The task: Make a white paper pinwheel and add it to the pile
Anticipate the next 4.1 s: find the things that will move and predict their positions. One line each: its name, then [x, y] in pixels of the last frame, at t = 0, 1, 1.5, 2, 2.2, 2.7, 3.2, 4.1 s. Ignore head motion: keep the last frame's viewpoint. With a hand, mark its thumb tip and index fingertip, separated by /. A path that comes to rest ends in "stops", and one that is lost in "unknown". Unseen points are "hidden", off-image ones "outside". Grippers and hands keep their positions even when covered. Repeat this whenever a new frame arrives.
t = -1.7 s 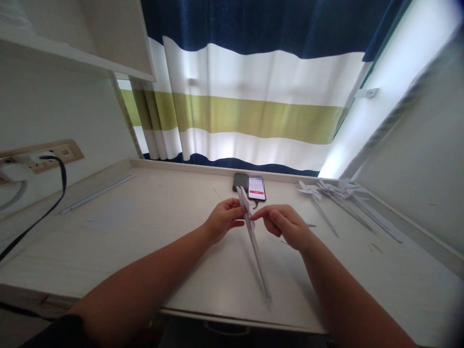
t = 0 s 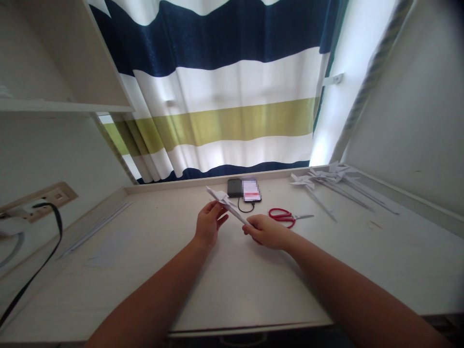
white paper pinwheel: [236, 214] [234, 214] [234, 212] [234, 211] [233, 210] [228, 205] [223, 201] [218, 202]
right hand: [244, 228]/[247, 236] [243, 228]/[246, 238] [244, 227]/[246, 236] [244, 227]/[249, 234] [244, 224]/[250, 233] [248, 222]/[252, 226] [251, 222]/[255, 220] [252, 214]/[253, 217]

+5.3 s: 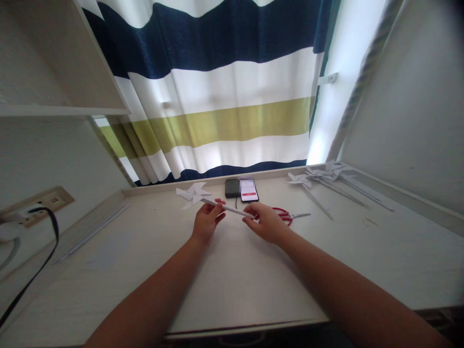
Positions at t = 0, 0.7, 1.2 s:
white paper pinwheel: [216, 205] [230, 185] [298, 175]
left hand: [221, 204]/[220, 201] [232, 210]/[230, 204] [234, 212]/[233, 210]
right hand: [245, 220]/[246, 216] [256, 201]/[259, 204] [324, 191]/[326, 195]

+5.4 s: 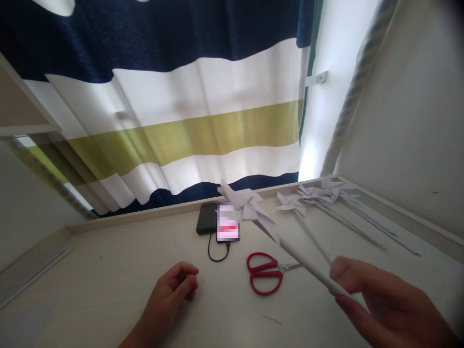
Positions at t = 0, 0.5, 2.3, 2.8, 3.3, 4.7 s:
white paper pinwheel: hidden [280, 220] hidden hidden [253, 276] [324, 245]
left hand: [196, 274]/[196, 275] [197, 279]/[198, 277] [192, 289]/[193, 291] [193, 290]/[195, 290] [194, 290]/[195, 290] [192, 297]/[171, 312]

